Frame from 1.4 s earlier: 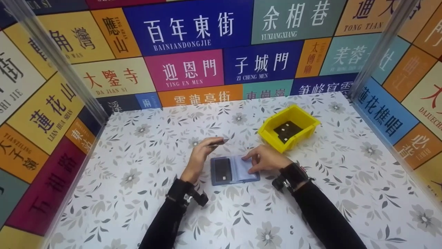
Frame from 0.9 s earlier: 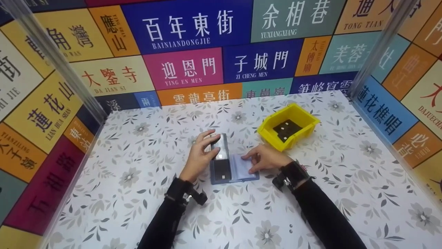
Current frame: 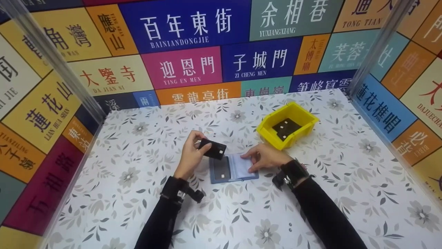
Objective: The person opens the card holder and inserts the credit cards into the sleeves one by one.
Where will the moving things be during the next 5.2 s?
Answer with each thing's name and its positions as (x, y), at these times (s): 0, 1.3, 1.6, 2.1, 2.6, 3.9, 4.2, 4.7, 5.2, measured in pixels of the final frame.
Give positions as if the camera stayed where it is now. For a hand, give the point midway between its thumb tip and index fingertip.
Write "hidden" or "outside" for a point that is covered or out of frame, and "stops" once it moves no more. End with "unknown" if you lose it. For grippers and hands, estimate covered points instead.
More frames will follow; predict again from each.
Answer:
black credit card: (213, 149) (221, 159) (227, 162) (231, 166) (239, 165) stops
left hand: (214, 138) (223, 151) (228, 154) (235, 158) (238, 156) (245, 164) (239, 160) (226, 166) (226, 166)

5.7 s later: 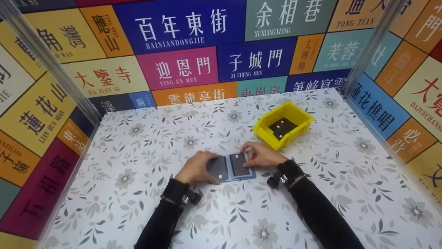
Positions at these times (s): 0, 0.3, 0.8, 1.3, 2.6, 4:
right hand: (246, 157) (247, 158) (246, 157) (247, 157) (263, 119) (288, 114)

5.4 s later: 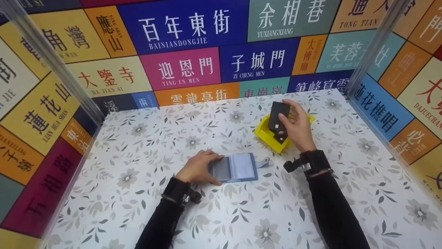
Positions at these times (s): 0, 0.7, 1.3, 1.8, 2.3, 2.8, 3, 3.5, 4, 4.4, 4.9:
black credit card: (279, 116) (264, 126) (246, 141) (237, 156) (235, 164) (233, 166) (232, 166) (230, 166) (226, 168) (222, 168) (221, 169)
right hand: (286, 104) (269, 116) (250, 130) (240, 146) (239, 155) (233, 157) (231, 158) (230, 156) (230, 155) (227, 155) (224, 156)

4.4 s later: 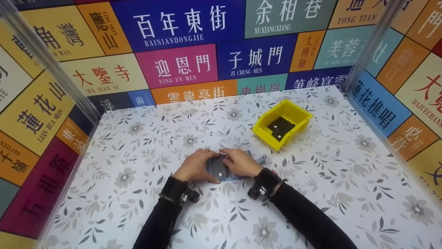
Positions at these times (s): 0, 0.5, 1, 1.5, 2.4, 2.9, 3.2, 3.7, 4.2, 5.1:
black credit card: hidden hidden hidden hidden hidden hidden hidden (279, 125) (278, 114) (216, 144)
left hand: (223, 165) (223, 165) (224, 165) (224, 165) (224, 165) (224, 165) (224, 165) (224, 165) (225, 164) (220, 139)
right hand: (225, 153) (222, 155) (247, 129) (285, 121) (286, 134) (284, 133) (286, 136) (284, 125) (285, 104) (231, 150)

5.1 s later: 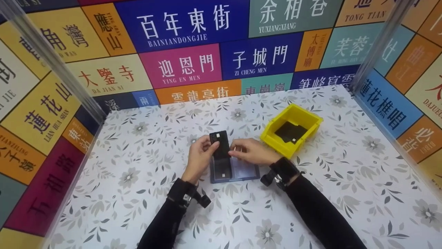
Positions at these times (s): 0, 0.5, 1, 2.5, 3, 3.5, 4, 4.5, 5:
black credit card: (220, 145) (218, 145) (227, 161) (245, 166) (244, 165) (241, 167) hidden hidden hidden
left hand: (223, 139) (220, 142) (230, 150) (244, 163) (233, 165) (233, 164) (231, 163) stops
right hand: (235, 151) (251, 161) (251, 161) (253, 164) (252, 162) (248, 154) (235, 164) unknown

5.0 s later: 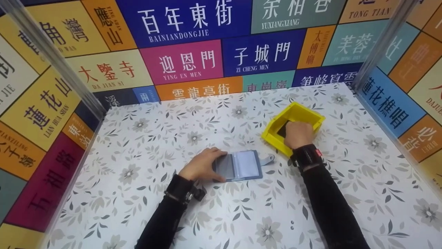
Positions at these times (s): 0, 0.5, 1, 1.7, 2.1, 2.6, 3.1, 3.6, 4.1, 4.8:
black credit card: hidden hidden (291, 108) (293, 100) (293, 104) (298, 106) (295, 110) (253, 135) (242, 153) (240, 152)
right hand: (294, 134) (297, 124) (298, 102) (299, 98) (301, 98) (307, 100) (301, 100) (262, 124) (249, 144) (249, 145)

